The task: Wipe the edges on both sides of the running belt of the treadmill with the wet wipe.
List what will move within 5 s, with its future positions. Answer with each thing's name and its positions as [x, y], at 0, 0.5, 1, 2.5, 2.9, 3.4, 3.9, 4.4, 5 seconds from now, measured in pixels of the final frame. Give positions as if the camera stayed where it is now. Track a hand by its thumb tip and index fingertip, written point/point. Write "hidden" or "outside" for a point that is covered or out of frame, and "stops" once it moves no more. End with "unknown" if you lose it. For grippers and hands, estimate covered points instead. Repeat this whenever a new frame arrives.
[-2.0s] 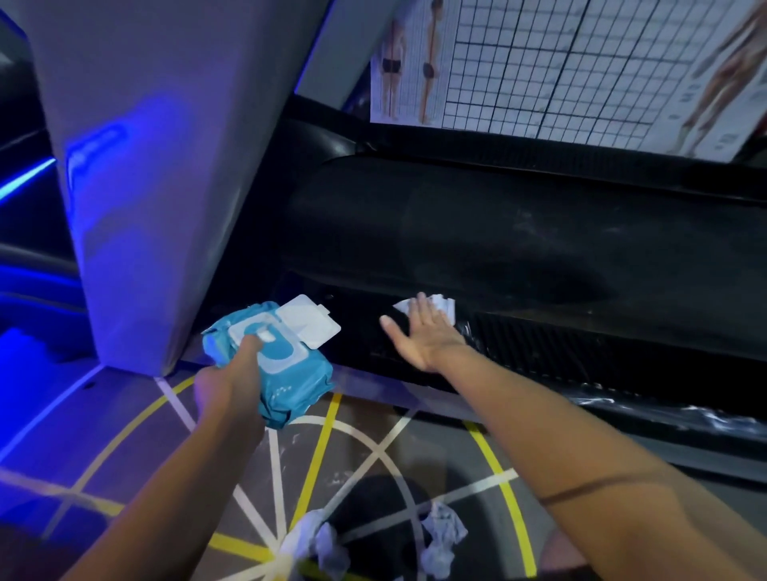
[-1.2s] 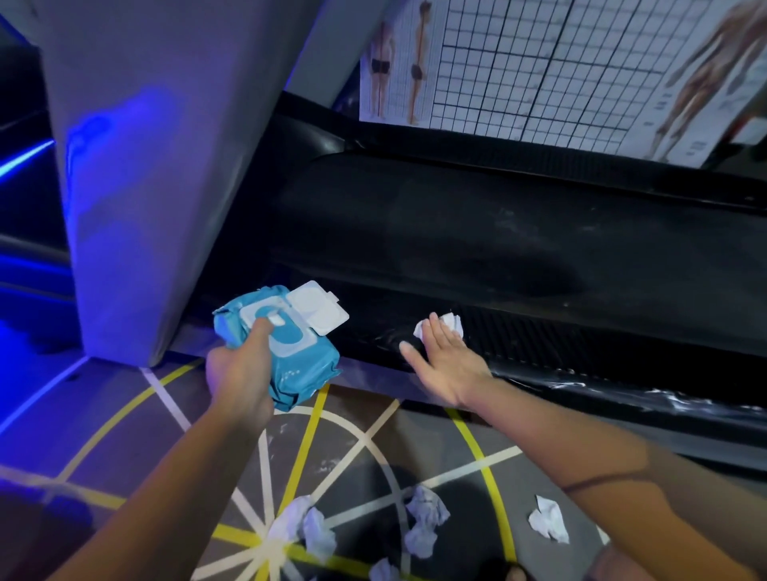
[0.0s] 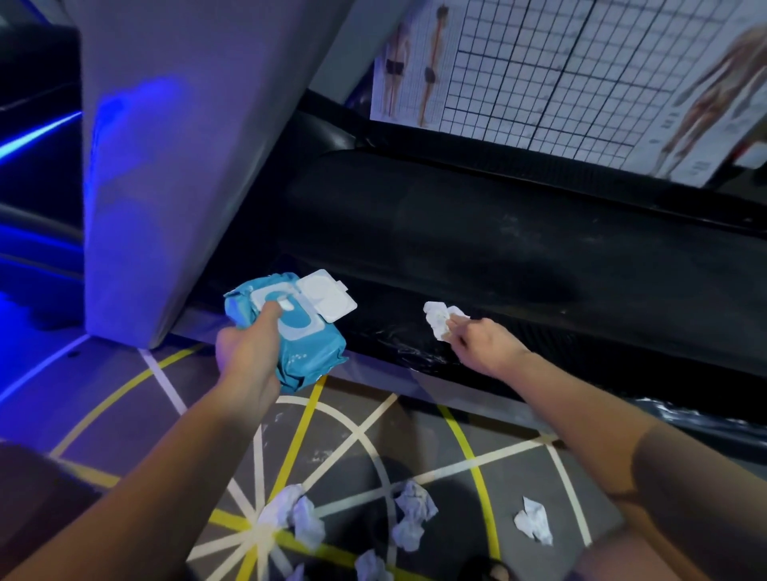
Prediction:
blue wet wipe pack: [288, 329] [306, 332] [280, 329] [273, 330] [269, 330] [270, 324] [264, 330] [284, 327] [271, 334]
white wet wipe: [441, 319] [449, 346] [453, 297] [435, 329] [395, 328] [423, 369] [373, 346] [441, 362] [378, 342]
left hand: [281, 303]/[272, 316] [300, 304]/[290, 317] [276, 305]/[269, 316] [269, 304]/[260, 316] [265, 304]/[258, 317] [265, 301]/[260, 308] [262, 301]/[254, 315] [281, 301]/[272, 311] [268, 307]/[252, 322]
right hand: [454, 332]/[453, 328] [462, 361]/[466, 365] [457, 290]/[460, 294] [433, 346]/[427, 329] [381, 345]/[384, 317] [447, 391]/[419, 367] [397, 374]/[373, 345] [456, 397]/[440, 357] [367, 367]/[363, 322]

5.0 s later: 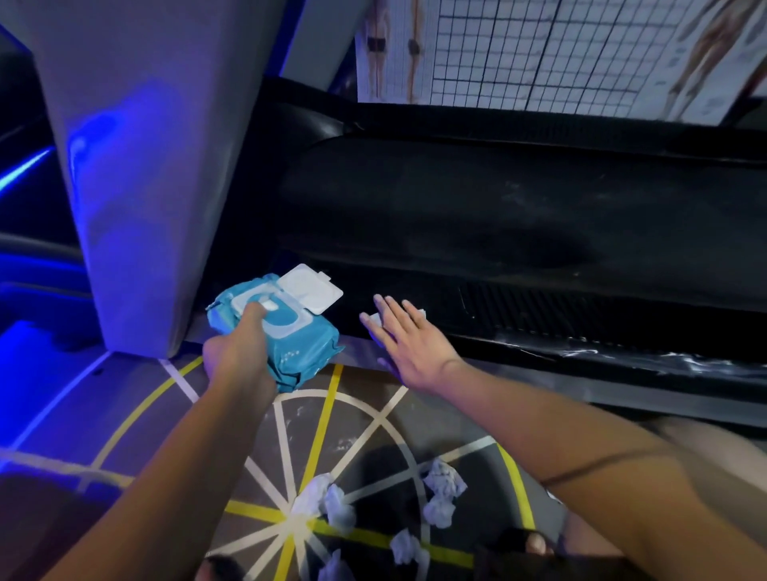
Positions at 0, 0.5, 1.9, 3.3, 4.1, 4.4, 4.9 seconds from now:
blue wet wipe pack: [276, 329] [342, 316] [364, 296] [388, 319] [387, 318] [396, 310] [444, 303]
white wet wipe: [386, 326] [515, 345] [526, 379] [525, 337] [521, 343] [657, 358] [642, 350]
left hand: [268, 303]/[256, 320] [334, 289]/[330, 303] [357, 271]/[347, 285] [384, 305]/[370, 315] [385, 306]/[372, 308] [390, 299]/[378, 306] [440, 294]/[428, 296]
right hand: [378, 352]/[368, 308] [546, 365]/[503, 329] [544, 386]/[529, 381] [536, 373]/[526, 350] [539, 389]/[521, 359] [665, 384]/[656, 372] [640, 372]/[634, 360]

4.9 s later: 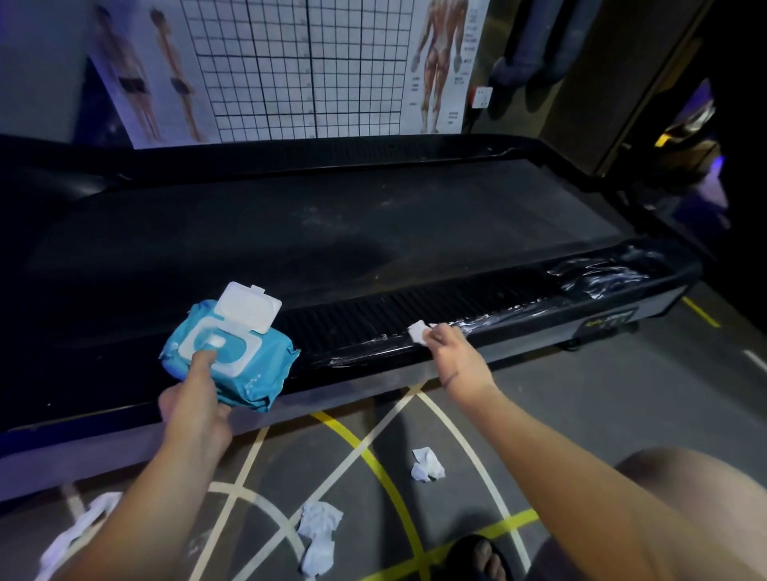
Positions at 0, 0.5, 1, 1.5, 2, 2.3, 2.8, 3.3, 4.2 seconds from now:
blue wet wipe pack: [230, 353] [233, 352] [222, 361] [145, 393] [32, 479] [84, 470] [123, 471] [144, 462] [119, 456]
white wet wipe: [419, 332] [458, 316] [464, 341] [346, 313] [270, 470] [263, 547] stops
left hand: [219, 347]/[212, 352] [222, 340]/[217, 343] [207, 350]/[204, 354] [127, 383]/[127, 389] [2, 471]/[23, 473] [64, 459]/[78, 456] [118, 447]/[103, 450] [147, 442]/[124, 436] [99, 430]/[88, 436]
right hand: [428, 348]/[425, 340] [482, 332]/[473, 326] [464, 338]/[467, 346] [335, 332]/[332, 326] [224, 498]/[251, 483] [122, 449]/[123, 441] [137, 432]/[140, 432] [154, 454]/[175, 443] [179, 396]/[168, 348]

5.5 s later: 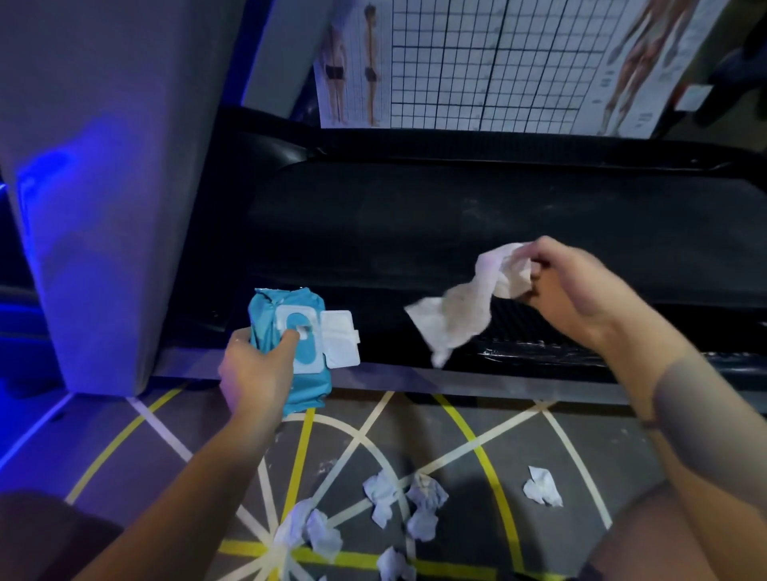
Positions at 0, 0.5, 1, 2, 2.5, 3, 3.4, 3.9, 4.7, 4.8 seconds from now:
blue wet wipe pack: [292, 347] [301, 344] [300, 339] [329, 313] [333, 308] [320, 312] [322, 309] [320, 306] [294, 302] [268, 295]
white wet wipe: [470, 300] [453, 242] [426, 324] [452, 309] [473, 326] [462, 324] [459, 328] [433, 316] [370, 325] [366, 320]
left hand: [289, 327]/[267, 329] [297, 321]/[276, 320] [289, 314]/[270, 315] [317, 299]/[312, 304] [319, 282]/[306, 290] [301, 284]/[280, 288] [340, 342]/[278, 288] [324, 325]/[277, 297] [269, 308]/[265, 304] [236, 304]/[235, 299]
right hand: [515, 257]/[492, 264] [475, 219]/[473, 220] [422, 360]/[428, 359] [444, 347]/[452, 322] [430, 350]/[441, 324] [405, 334]/[434, 302] [407, 326]/[427, 295] [381, 309]/[400, 287] [325, 336]/[334, 300] [323, 335]/[324, 299]

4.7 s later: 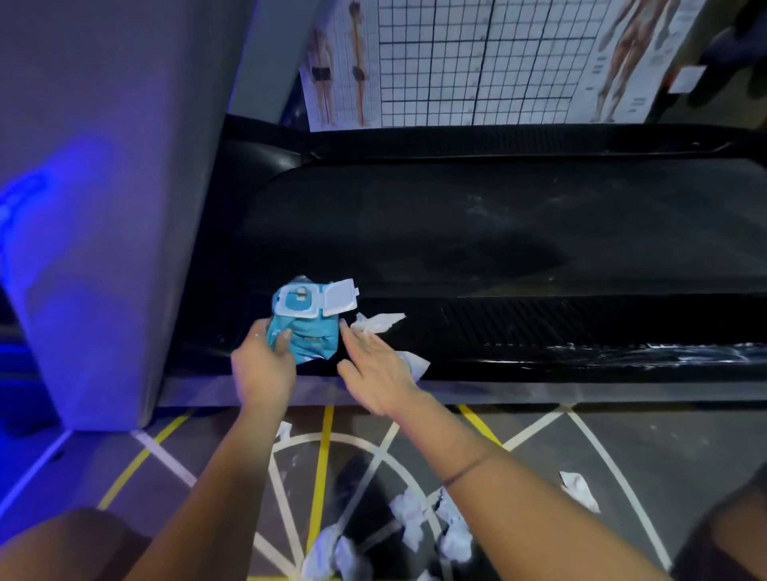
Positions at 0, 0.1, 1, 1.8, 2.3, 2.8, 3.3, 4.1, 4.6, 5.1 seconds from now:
blue wet wipe pack: [304, 319] [276, 314] [236, 315] [336, 312] [310, 312] stops
white wet wipe: [391, 340] [385, 335] [390, 310] [510, 325] [486, 332] [433, 302] [437, 319] [458, 352] [464, 341] [516, 335]
left hand: [282, 330]/[276, 325] [246, 329]/[244, 323] [203, 336]/[205, 328] [306, 324]/[304, 307] [387, 330]/[395, 296] [395, 336]/[391, 325] [394, 340]/[389, 325] [394, 340]/[388, 326] [394, 339]/[387, 321] [433, 329]/[422, 320]
right hand: [344, 356]/[349, 315] [341, 355]/[338, 315] [377, 342]/[378, 307] [507, 373]/[508, 342] [493, 311]/[485, 294] [450, 332]/[443, 327] [446, 327]/[446, 325] [466, 350]/[471, 355] [476, 349]/[478, 352] [524, 330]/[528, 349]

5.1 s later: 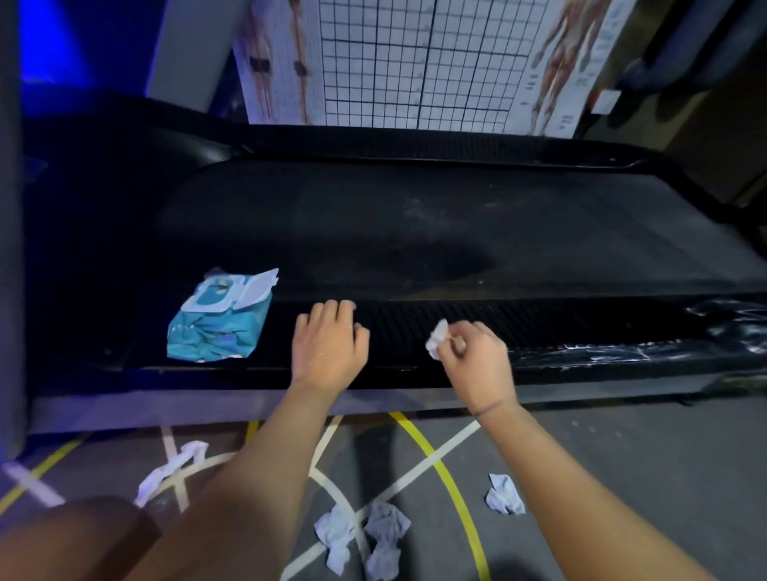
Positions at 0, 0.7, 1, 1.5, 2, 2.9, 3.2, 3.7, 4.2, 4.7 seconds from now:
white wet wipe: [439, 339] [440, 371] [529, 396] [432, 353] [523, 328] [478, 332] [471, 320] [553, 404] [521, 351] [479, 299]
left hand: [355, 335]/[346, 325] [354, 338]/[347, 330] [390, 349]/[364, 331] [402, 386]/[374, 313] [403, 385]/[376, 311] [399, 387]/[375, 313] [397, 388]/[376, 314] [402, 390]/[380, 310] [480, 390]/[457, 298] [473, 396]/[444, 305]
right hand: [446, 334]/[449, 353] [449, 394]/[449, 387] [540, 398]/[545, 416] [442, 391]/[437, 362] [532, 348]/[530, 345] [492, 349]/[478, 333] [478, 335]/[469, 321] [566, 399]/[550, 394] [538, 349]/[521, 339] [490, 315]/[474, 298]

